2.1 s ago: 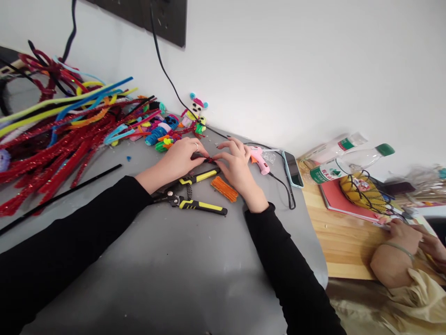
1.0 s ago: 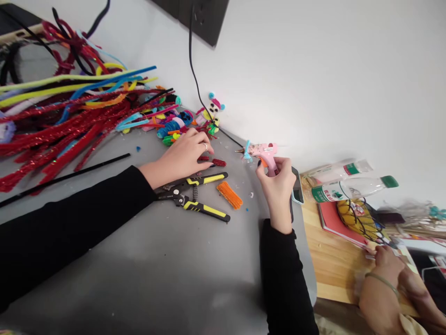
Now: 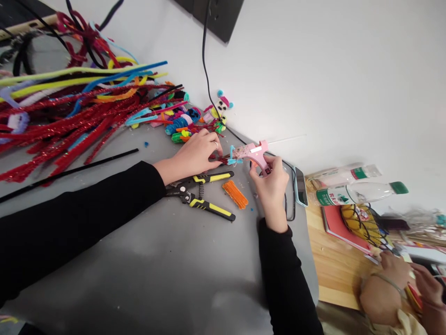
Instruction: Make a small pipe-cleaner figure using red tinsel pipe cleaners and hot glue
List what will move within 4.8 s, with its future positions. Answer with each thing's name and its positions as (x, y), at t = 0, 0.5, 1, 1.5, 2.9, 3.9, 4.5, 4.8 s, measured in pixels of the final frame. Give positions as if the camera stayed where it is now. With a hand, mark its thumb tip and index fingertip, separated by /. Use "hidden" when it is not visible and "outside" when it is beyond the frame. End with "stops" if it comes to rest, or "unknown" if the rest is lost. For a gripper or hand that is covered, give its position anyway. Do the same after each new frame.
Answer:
pink hot glue gun: (254, 153) (254, 153) (254, 154) (258, 154) (263, 156) (269, 163) (274, 171) (274, 171)
short red tinsel pipe-cleaner piece: (215, 157) (216, 158) (216, 158) (217, 158) (217, 158) (211, 152) (229, 156) (229, 155)
left hand: (220, 162)/(219, 157) (220, 162)/(220, 158) (220, 162)/(220, 159) (219, 162)/(219, 159) (219, 161)/(219, 158) (205, 149)/(205, 154) (223, 153)/(222, 155) (223, 150)/(223, 153)
right hand: (253, 165)/(262, 162) (253, 165)/(262, 162) (253, 166)/(262, 164) (256, 165)/(264, 165) (260, 169)/(269, 166) (268, 167)/(274, 170) (240, 161)/(229, 157) (244, 160)/(236, 155)

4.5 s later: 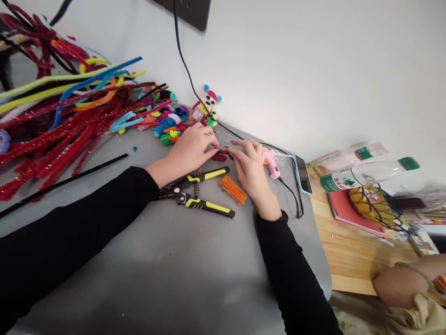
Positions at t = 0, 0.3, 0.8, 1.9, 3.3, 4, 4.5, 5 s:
left hand: (216, 148)/(216, 151) (215, 146)/(217, 149) (212, 140)/(214, 143) (211, 141)/(213, 144) (214, 150)/(214, 153) (215, 160)/(214, 157) stops
right hand: (235, 155)/(223, 152) (239, 154)/(230, 149) (234, 157)/(229, 157) (235, 155)/(231, 156) (228, 158)/(221, 157) stops

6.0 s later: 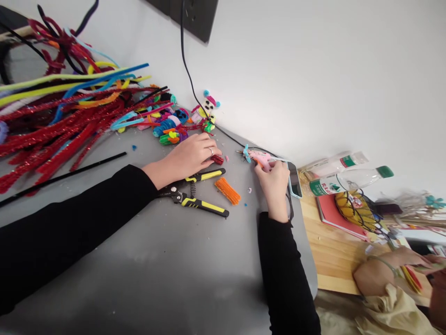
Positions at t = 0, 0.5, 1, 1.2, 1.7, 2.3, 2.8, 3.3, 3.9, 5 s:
pink hot glue gun: (261, 158) (265, 150) (252, 149) (245, 150) (244, 150) (244, 150) (246, 150) (249, 151) (250, 150) (267, 156)
left hand: (214, 158)/(221, 158) (214, 152)/(217, 150) (209, 157)/(212, 151) (208, 157)/(211, 152) (208, 156)/(211, 153) (208, 156)/(211, 153) (208, 156)/(211, 153) (208, 156)/(211, 153) (207, 156)/(210, 153) (190, 132)/(190, 136)
right hand: (259, 166)/(267, 168) (260, 161)/(272, 161) (246, 161)/(256, 155) (243, 162)/(250, 156) (243, 163)/(249, 156) (244, 162)/(250, 156) (246, 162)/(251, 156) (249, 163)/(255, 157) (252, 164)/(256, 158) (262, 163)/(269, 165)

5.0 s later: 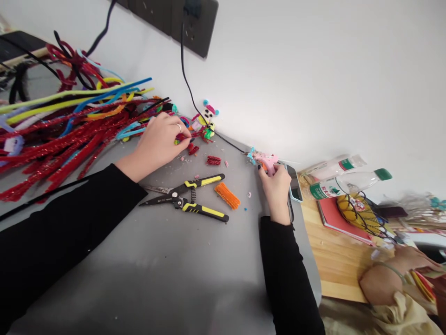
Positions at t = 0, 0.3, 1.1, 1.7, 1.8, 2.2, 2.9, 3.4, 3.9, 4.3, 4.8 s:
short red tinsel pipe-cleaner piece: (193, 150) (196, 152) (215, 158) hidden hidden hidden hidden hidden hidden hidden hidden
left hand: (190, 140)/(190, 143) (194, 152)/(190, 154) (212, 157)/(213, 161) (207, 155)/(210, 155) (208, 157)/(209, 157) (208, 159)/(211, 160) (208, 159)/(210, 161) (208, 160)/(208, 163) (208, 161)/(210, 161) (209, 161)/(211, 161) (214, 160)/(220, 153)
right hand: (261, 168)/(268, 169) (259, 167)/(268, 169) (223, 159)/(214, 160) (221, 160)/(213, 161) (220, 160)/(213, 160) (221, 161)/(213, 159) (220, 158)/(213, 162) (221, 157)/(212, 163) (219, 159)/(212, 162) (221, 163)/(215, 158) (225, 161)/(219, 156)

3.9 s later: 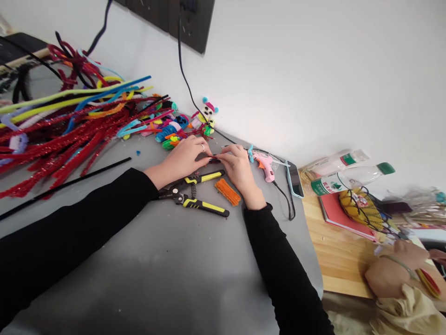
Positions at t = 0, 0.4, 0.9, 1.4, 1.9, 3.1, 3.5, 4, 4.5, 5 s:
red tinsel pipe-cleaner bundle: (215, 159) (215, 158) (218, 153) (221, 149) (221, 152) (224, 152) (222, 154) (213, 144) (195, 136) (199, 140)
left hand: (209, 158)/(210, 158) (210, 158)/(212, 158) (214, 156)/(220, 149) (215, 150)/(219, 145) (221, 151)/(219, 147) (202, 135)/(201, 141) (217, 151)/(216, 144) (213, 142)/(207, 137) (197, 122)/(199, 125) (203, 132)/(202, 130)
right hand: (220, 156)/(213, 158) (221, 160)/(215, 155) (225, 157)/(219, 152) (223, 157)/(222, 147) (225, 156)/(221, 150) (226, 157)/(221, 150) (224, 159)/(219, 149) (252, 149)/(249, 149) (247, 150)/(243, 166) (240, 150)/(236, 155)

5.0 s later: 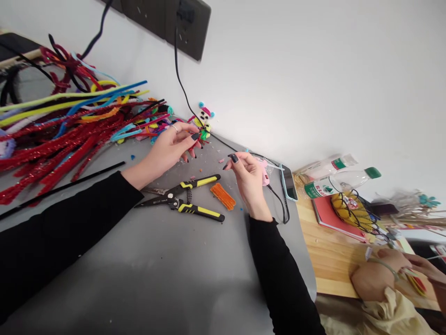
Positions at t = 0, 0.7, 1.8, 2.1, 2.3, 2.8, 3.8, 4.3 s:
red tinsel pipe-cleaner bundle: (194, 145) (199, 165) (197, 163) (200, 164) (201, 164) hidden hidden hidden
left hand: (199, 138)/(198, 135) (210, 161)/(218, 162) (206, 156)/(211, 160) (208, 157)/(214, 160) (210, 161)/(215, 163) (213, 164)/(212, 164) (217, 164)/(214, 165) (216, 161)/(213, 164)
right hand: (235, 156)/(232, 160) (225, 158)/(218, 174) (221, 158)/(218, 179) (219, 159)/(216, 179) stops

